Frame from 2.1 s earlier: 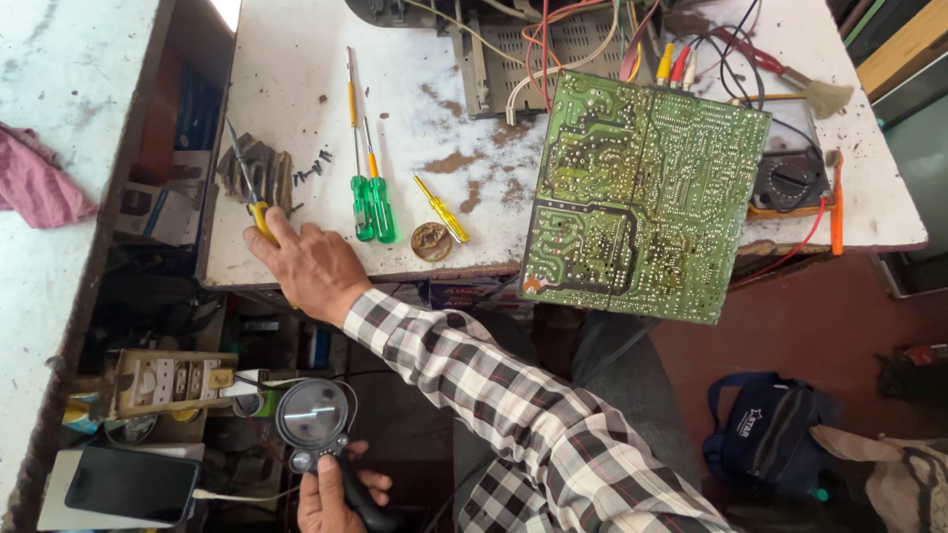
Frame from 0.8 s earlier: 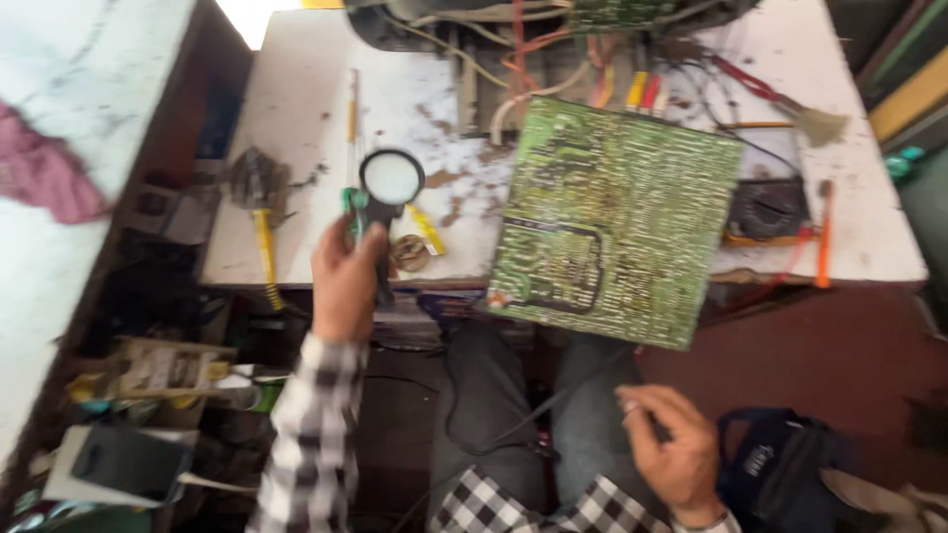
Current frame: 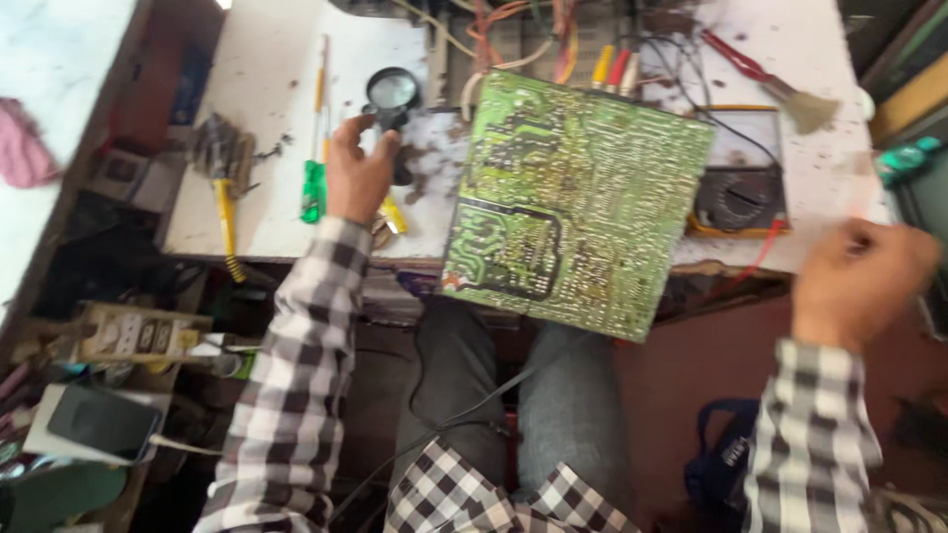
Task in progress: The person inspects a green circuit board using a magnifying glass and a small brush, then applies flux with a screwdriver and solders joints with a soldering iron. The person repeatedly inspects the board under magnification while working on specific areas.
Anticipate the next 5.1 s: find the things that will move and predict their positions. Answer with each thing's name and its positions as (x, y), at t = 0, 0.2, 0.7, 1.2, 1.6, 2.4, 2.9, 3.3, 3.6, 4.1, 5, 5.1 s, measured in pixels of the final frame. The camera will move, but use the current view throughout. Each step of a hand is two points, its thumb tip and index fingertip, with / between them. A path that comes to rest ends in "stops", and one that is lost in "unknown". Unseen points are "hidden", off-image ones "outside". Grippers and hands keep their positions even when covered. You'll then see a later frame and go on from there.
orange toothbrush: (859, 222) (712, 272) (567, 247) (582, 235) (558, 256) (548, 269) (550, 248) (566, 262) (551, 276) (574, 267) (566, 234) (537, 281)
left hand: (393, 134)/(373, 121) (402, 215)/(391, 219) (512, 300)/(511, 290) stops
right hand: (830, 237)/(835, 242) (721, 278)/(723, 273) (576, 267)/(581, 250) (579, 255)/(588, 260) (566, 271)/(572, 270) (571, 264)/(581, 276) (555, 261)/(567, 270) (576, 267)/(583, 265) (562, 281)/(569, 279) (582, 277)/(587, 274) (569, 248)/(580, 261) (559, 266)/(573, 283)

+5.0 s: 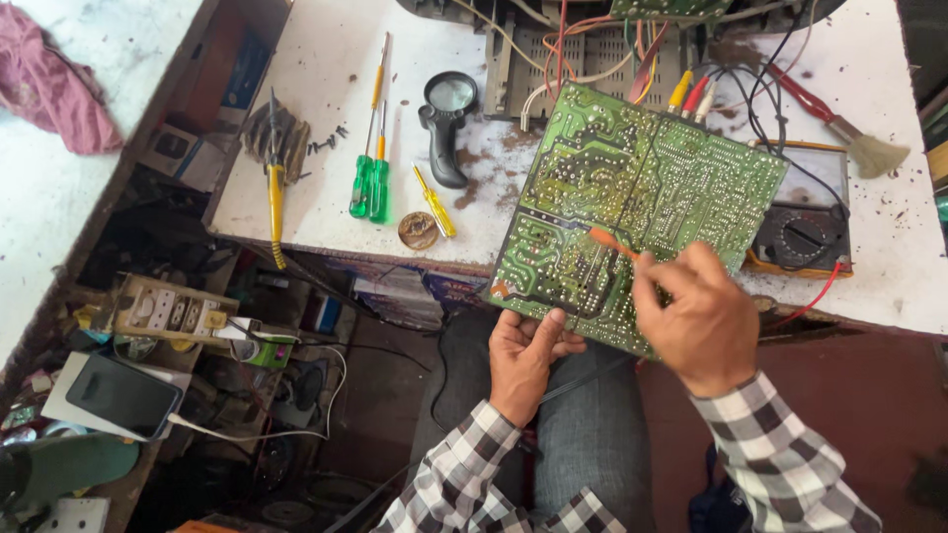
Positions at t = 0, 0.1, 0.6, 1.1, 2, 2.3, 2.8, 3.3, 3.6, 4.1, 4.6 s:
orange toothbrush: (634, 256) (597, 301) (709, 270) (606, 291) (729, 303) (700, 318) (749, 350) (692, 353) (671, 355) (731, 383) (739, 398)
left hand: (556, 315)/(555, 302) (556, 314)/(554, 300) (556, 311)/(554, 298) (558, 312)/(558, 298) (554, 311)/(551, 298) (554, 308)/(550, 298) (560, 315)/(562, 305) (567, 317)/(574, 309) (567, 317)/(573, 309) (572, 318)/(576, 313) (513, 430)/(502, 410)
right hand: (631, 270)/(639, 284) (617, 287)/(629, 306) (708, 276)/(719, 279) (620, 300)/(630, 296) (705, 322)/(712, 350) (701, 326)/(704, 347) (734, 365)/(743, 362) (684, 354)/(692, 365) (672, 354)/(680, 364) (741, 384)/(750, 382) (725, 407)/(711, 406)

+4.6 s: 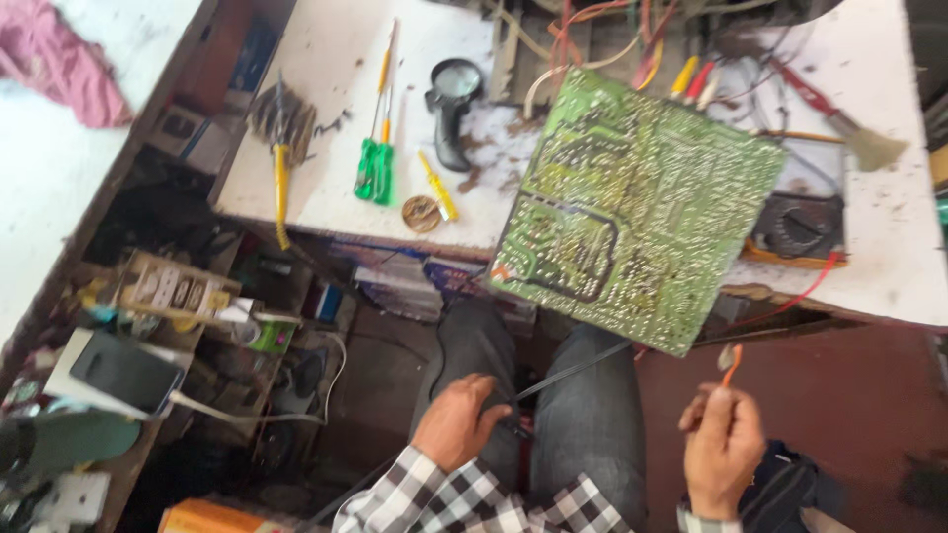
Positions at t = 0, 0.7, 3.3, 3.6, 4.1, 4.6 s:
orange toothbrush: (726, 385) (702, 419) hidden (614, 413) (668, 390) (723, 381)
black power plug with cord: hidden (434, 313) (219, 277) (209, 279) (192, 277) (192, 277)
left hand: (505, 410)/(495, 390) (446, 316)/(446, 310) (208, 280)/(228, 262) (189, 261)/(223, 248) (387, 336)/(384, 339) (482, 416)/(461, 424)
right hand: (713, 393)/(699, 392) (678, 405)/(669, 420) (565, 376)/(562, 381) (585, 401)/(578, 407) (656, 395)/(653, 405) (714, 380)/(709, 375)

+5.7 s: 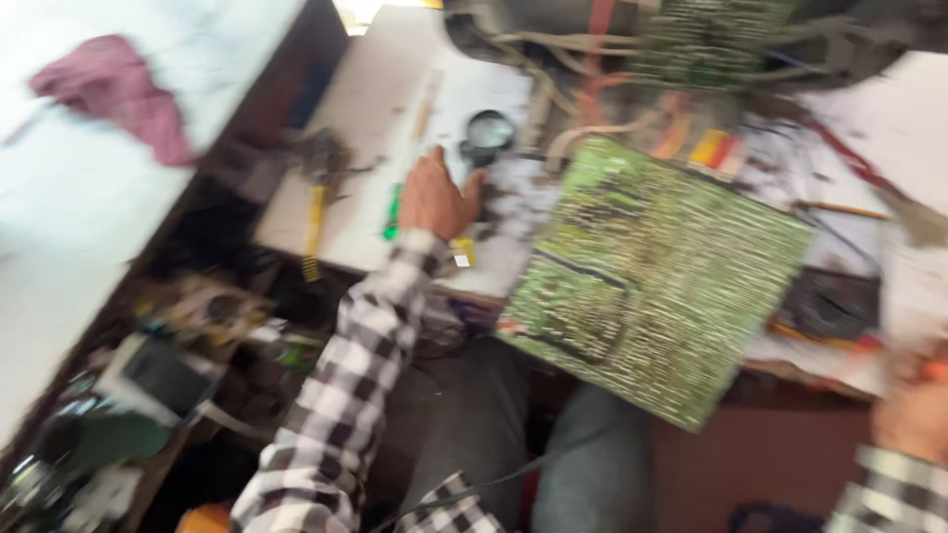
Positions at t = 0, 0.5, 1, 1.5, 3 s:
black magnifying glass: (477, 158) (493, 222) (714, 339) (730, 350) (723, 360)
orange toothbrush: (936, 370) outside outside stops
left hand: (477, 174)/(437, 155) (479, 253)/(483, 243) (698, 362)/(707, 358) (714, 375)/(721, 348) (711, 391)/(720, 365)
right hand: outside/(933, 340) outside outside stops

